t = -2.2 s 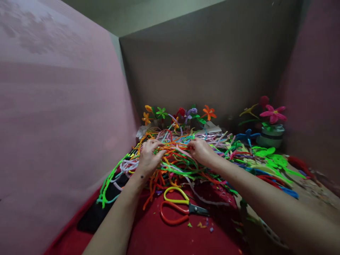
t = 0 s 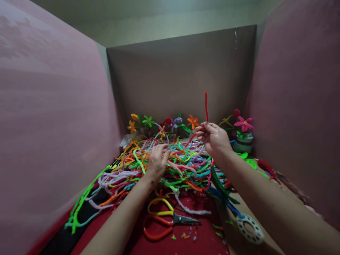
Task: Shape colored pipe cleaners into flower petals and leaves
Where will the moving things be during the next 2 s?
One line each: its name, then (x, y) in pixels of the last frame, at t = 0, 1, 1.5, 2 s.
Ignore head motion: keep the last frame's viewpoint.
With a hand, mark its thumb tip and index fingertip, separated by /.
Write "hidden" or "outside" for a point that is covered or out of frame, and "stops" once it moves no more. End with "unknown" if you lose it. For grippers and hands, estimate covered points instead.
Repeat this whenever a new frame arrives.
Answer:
red pipe cleaner: (205, 125) (199, 157) (200, 159) (199, 168)
left hand: (169, 150)/(169, 147) (187, 180)/(182, 185) (186, 176)/(186, 183) (184, 175)/(190, 184)
right hand: (204, 123)/(205, 125) (212, 133)/(218, 133) (221, 130)/(223, 131) (221, 132)/(224, 133)

